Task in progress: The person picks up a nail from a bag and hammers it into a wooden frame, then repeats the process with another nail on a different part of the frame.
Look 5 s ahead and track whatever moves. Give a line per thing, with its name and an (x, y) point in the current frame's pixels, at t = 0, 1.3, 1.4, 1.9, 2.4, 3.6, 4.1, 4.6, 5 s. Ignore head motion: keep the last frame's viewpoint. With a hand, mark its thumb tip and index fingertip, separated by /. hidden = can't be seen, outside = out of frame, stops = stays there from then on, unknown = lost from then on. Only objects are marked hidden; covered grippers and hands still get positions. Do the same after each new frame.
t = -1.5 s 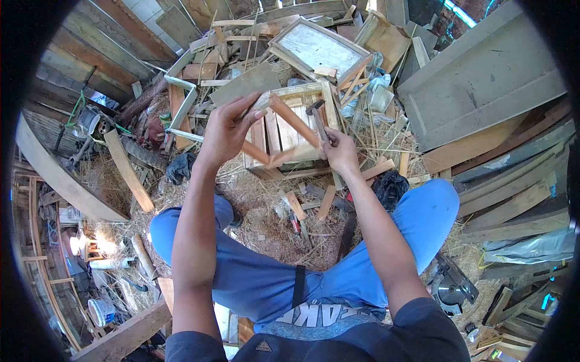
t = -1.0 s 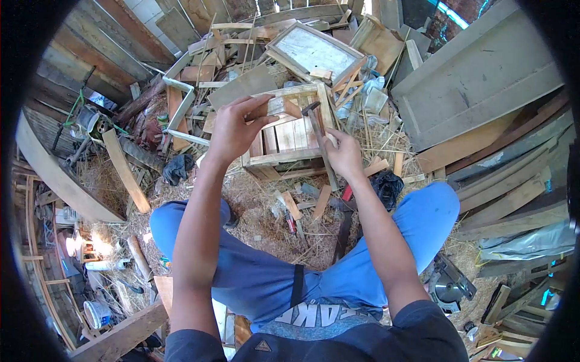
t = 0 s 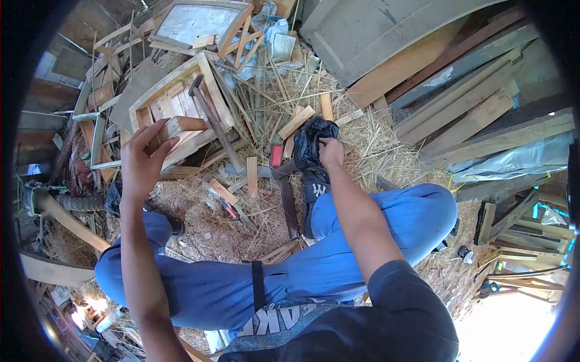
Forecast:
small wooden frame: (177, 129) (159, 136) (159, 137) (159, 139) (156, 139) (151, 136) stops
left hand: (172, 140)/(164, 120) (157, 148)/(147, 126) (156, 151)/(146, 129) (154, 154)/(146, 129) (154, 151)/(144, 130) (152, 143)/(146, 123) stops
right hand: (321, 142)/(321, 138) (326, 130)/(323, 135) (325, 131)/(323, 135) (320, 133)/(326, 128) (322, 132)/(328, 132) (156, 108)/(157, 99) (153, 115)/(152, 108) stops

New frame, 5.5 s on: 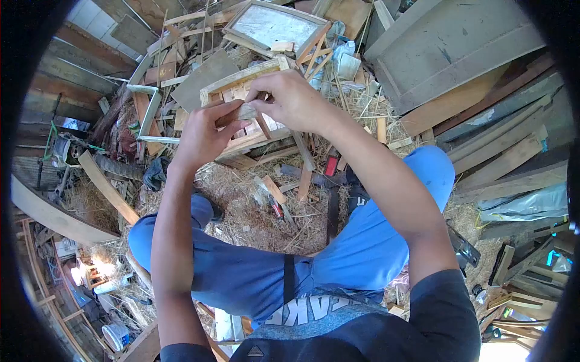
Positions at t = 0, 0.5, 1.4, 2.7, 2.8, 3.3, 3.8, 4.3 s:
hammer with wooden handle: (298, 140) (298, 140) (298, 140) (298, 140) (298, 140) (284, 113) (299, 85) (296, 90)
left hand: (243, 123)/(238, 101) (243, 122)/(239, 100) (246, 125)/(240, 104) (246, 123)/(242, 104) (245, 122)/(241, 103) (245, 117)/(248, 101) stops
right hand: (252, 101)/(253, 95) (254, 102)/(257, 94) (253, 100)/(246, 92) (255, 82)/(262, 92) (269, 81)/(275, 91) (287, 121)/(295, 111) (305, 92)/(305, 75) (343, 107)/(310, 80)

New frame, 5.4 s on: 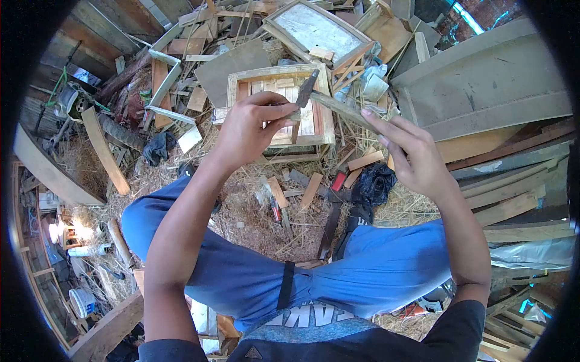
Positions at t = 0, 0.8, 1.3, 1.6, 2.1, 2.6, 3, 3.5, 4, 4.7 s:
hammer with wooden handle: (344, 110) (343, 109) (350, 105) (347, 109) (349, 106) (351, 108) (358, 100) (352, 108) (358, 99) (355, 102)

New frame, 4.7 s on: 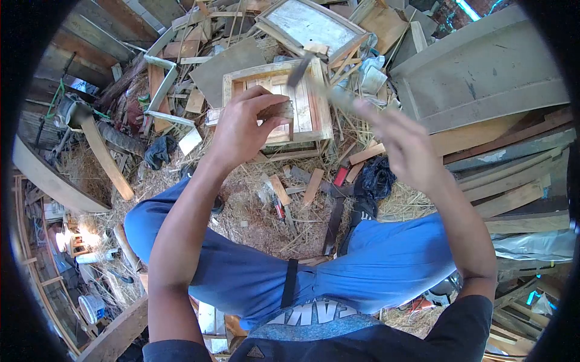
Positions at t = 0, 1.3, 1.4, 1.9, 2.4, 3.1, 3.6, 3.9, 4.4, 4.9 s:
hammer with wooden handle: (339, 97) (353, 78) (333, 107) (360, 75) (332, 107) (333, 108) (336, 106) (330, 103) (349, 71) (327, 103)
right hand: (384, 129)/(359, 94) (388, 127)/(365, 87) (387, 133)/(355, 100) (387, 124)/(368, 81) (388, 132)/(355, 101) (382, 139)/(355, 104) (362, 129)/(348, 103) (359, 117)/(342, 92) (362, 103)/(346, 63) (364, 112)/(348, 76)

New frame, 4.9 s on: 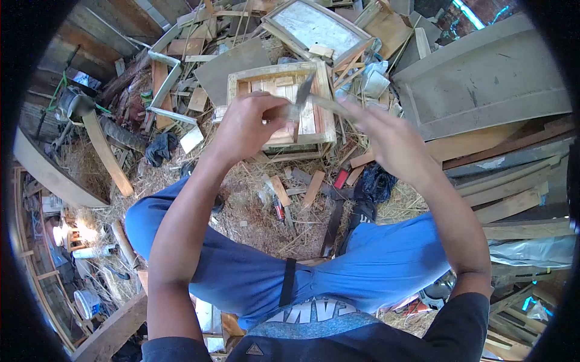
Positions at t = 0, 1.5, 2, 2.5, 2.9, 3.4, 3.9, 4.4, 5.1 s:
hammer with wooden handle: (333, 107) (329, 108) (351, 85) (363, 85) (332, 107) (340, 98) (368, 83) (327, 106) (327, 103)
right hand: (370, 117)/(356, 81) (375, 132)/(345, 100) (367, 122)/(348, 80) (384, 115)/(391, 68) (372, 120)/(368, 88) (371, 127)/(345, 87) (380, 123)/(390, 69) (374, 136)/(344, 105) (368, 135)/(346, 111)

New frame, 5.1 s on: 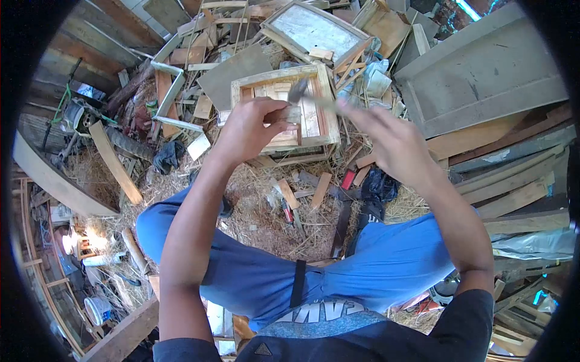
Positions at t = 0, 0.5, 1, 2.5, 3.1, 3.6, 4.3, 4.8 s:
small wooden frame: (287, 119) (281, 113) (296, 111) (318, 113) (321, 114) (310, 147) (308, 147) (316, 136)
hammer with wooden handle: (328, 105) (359, 98) (373, 89) (372, 101) (369, 105) (376, 97) stops
left hand: (287, 125)/(282, 107) (282, 119)/(284, 93) (270, 115)/(271, 84) (277, 143)/(286, 98) (278, 141)/(286, 98) (266, 98)/(271, 77) (263, 92)/(278, 86) (271, 99)/(275, 71)
right hand: (369, 135)/(347, 112) (372, 112)/(365, 84) (369, 109)/(378, 100) (364, 121)/(369, 93) (360, 121)/(367, 92) (358, 112)/(363, 113) (360, 111)/(362, 118) (361, 102)/(359, 106)

